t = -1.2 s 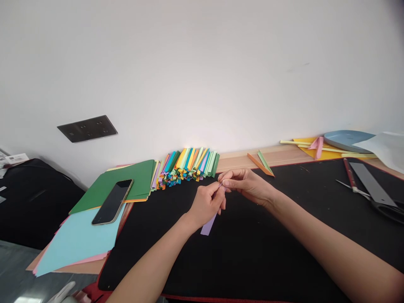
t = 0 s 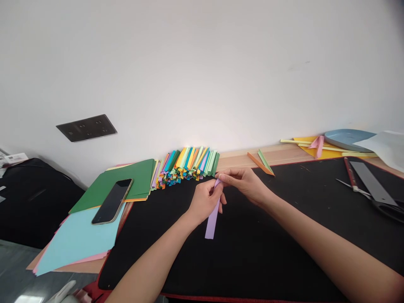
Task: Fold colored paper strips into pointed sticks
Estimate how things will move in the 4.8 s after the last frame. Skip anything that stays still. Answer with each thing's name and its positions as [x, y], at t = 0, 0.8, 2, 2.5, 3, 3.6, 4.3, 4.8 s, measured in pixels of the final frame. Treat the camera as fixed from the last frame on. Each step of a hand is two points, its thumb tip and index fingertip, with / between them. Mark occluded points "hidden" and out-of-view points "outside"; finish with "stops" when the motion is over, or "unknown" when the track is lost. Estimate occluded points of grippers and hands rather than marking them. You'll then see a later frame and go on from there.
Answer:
purple paper strip: [213, 211] [209, 213] [210, 213] [212, 213] [215, 209] [216, 210] [225, 174] [224, 171]
left hand: [226, 183]/[224, 198] [222, 180]/[224, 196] [224, 182]/[226, 197] [223, 183]/[226, 196] [223, 180]/[226, 192] [225, 181]/[226, 193] [222, 180]/[224, 187] [210, 171]/[215, 176]
right hand: [220, 177]/[219, 181] [222, 175]/[221, 186] [222, 178]/[225, 188] [220, 178]/[224, 189] [221, 172]/[223, 184] [221, 174]/[223, 186] [236, 158]/[239, 163] [242, 157]/[243, 155]

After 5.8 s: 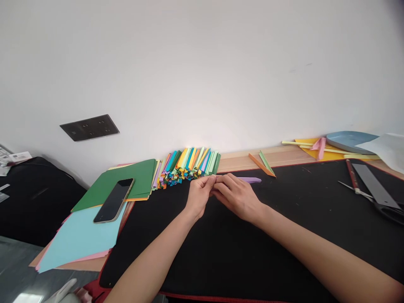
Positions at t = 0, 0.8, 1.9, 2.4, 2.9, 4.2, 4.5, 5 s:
purple paper strip: [241, 179] [229, 183] [225, 186] [226, 187] [235, 192] [239, 192] stops
left hand: [218, 176]/[223, 180] [219, 176]/[221, 175] [218, 177]/[220, 176] [219, 178]/[220, 178] [208, 170]/[219, 183] [219, 179]/[220, 191] [223, 180]/[223, 189] [221, 180]/[219, 191]
right hand: [215, 190]/[213, 191] [223, 180]/[217, 177] [220, 178]/[220, 180] [220, 179]/[221, 182] [220, 178]/[225, 184] [224, 177]/[230, 184] [225, 176]/[232, 182] [225, 178]/[225, 182]

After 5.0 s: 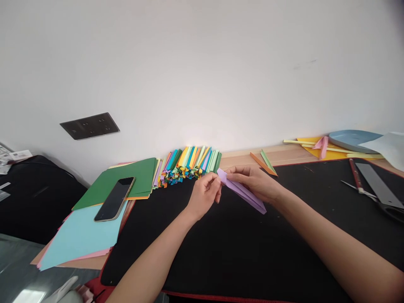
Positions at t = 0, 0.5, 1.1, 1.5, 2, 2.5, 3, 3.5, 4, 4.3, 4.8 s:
purple paper strip: [242, 192] [246, 195] [249, 201] [236, 199] [236, 199] [223, 197] [219, 191] [221, 176] [219, 182] [223, 202] [238, 192]
left hand: [222, 179]/[221, 190] [225, 182]/[222, 193] [224, 178]/[226, 187] [226, 178]/[228, 191] [226, 178]/[230, 191] [224, 177]/[233, 192] [225, 176]/[228, 192] [224, 179]/[228, 185] [223, 176]/[225, 183] [222, 175]/[230, 188] [225, 179]/[227, 177]
right hand: [227, 177]/[226, 180] [227, 182]/[223, 178] [228, 174]/[226, 173] [224, 175]/[225, 173] [224, 175]/[225, 173] [226, 173]/[224, 169] [228, 173]/[222, 164] [226, 173]/[218, 169] [227, 173]/[225, 169] stops

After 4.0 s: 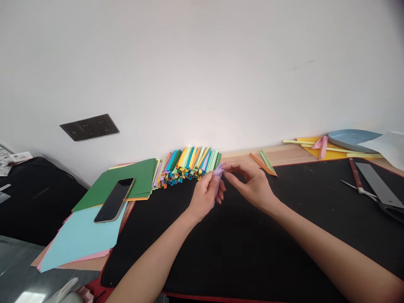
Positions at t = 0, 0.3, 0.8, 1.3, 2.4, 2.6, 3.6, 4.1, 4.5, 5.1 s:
purple paper strip: [218, 183] [222, 202] [237, 193] [233, 186] [242, 193] [243, 194] [226, 198] [218, 197] [220, 194] [217, 198]
left hand: [222, 176]/[225, 183] [221, 176]/[229, 189] [224, 179]/[226, 178] [223, 179]/[225, 181] [226, 182]/[227, 184] [225, 182]/[227, 182] [223, 178]/[234, 195] [221, 178]/[229, 194] [223, 180]/[229, 197] [222, 178]/[228, 199]
right hand: [226, 174]/[224, 170] [225, 175]/[225, 174] [227, 175]/[225, 173] [225, 182]/[223, 178] [225, 186]/[226, 181] [225, 184]/[226, 180] [226, 172]/[224, 167] [224, 178]/[226, 175] stops

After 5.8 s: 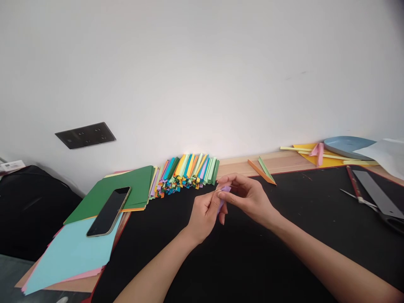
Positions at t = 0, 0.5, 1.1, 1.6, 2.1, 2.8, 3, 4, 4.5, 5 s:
purple paper strip: [222, 202] [216, 216] [217, 217] [223, 215] [222, 212] [224, 209] [225, 214] [234, 207] [230, 195] [222, 193]
left hand: [222, 193]/[225, 215] [219, 190]/[230, 210] [220, 189]/[232, 204] [221, 188]/[233, 198] [224, 190]/[234, 198] [219, 187]/[235, 198] [224, 190]/[234, 200] [219, 190]/[224, 185] [220, 190]/[220, 181] [219, 189]/[215, 178]
right hand: [221, 193]/[219, 184] [224, 189]/[222, 182] [225, 186]/[226, 182] [223, 185]/[220, 182] [223, 186]/[220, 182] [224, 186]/[225, 186] [224, 187]/[223, 187] [224, 189]/[227, 194] [222, 192]/[222, 195] [222, 189]/[224, 196]

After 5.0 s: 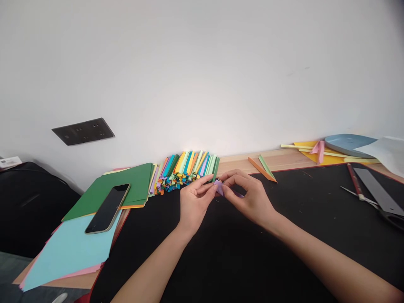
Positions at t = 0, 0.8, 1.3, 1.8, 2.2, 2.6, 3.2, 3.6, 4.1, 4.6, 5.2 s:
purple paper strip: [222, 189] [218, 189] [237, 204] [240, 206] [237, 202] [238, 205] [217, 210] [216, 212] [215, 211] [217, 219] [213, 223]
left hand: [219, 186]/[215, 175] [219, 186]/[210, 171] [220, 189]/[210, 171] [224, 191]/[208, 166] [224, 191]/[210, 172] [230, 191]/[236, 199] [224, 187]/[229, 205] [223, 186]/[229, 207] [220, 185]/[228, 209] [223, 186]/[234, 210] [222, 182]/[230, 203]
right hand: [223, 185]/[225, 193] [221, 189]/[221, 187] [222, 189]/[221, 187] [222, 187]/[222, 187] [222, 184]/[223, 184] [227, 178]/[224, 172] [225, 184]/[227, 182] [224, 187]/[223, 182] [222, 187]/[220, 182] [225, 180]/[217, 178] [226, 183]/[220, 198]

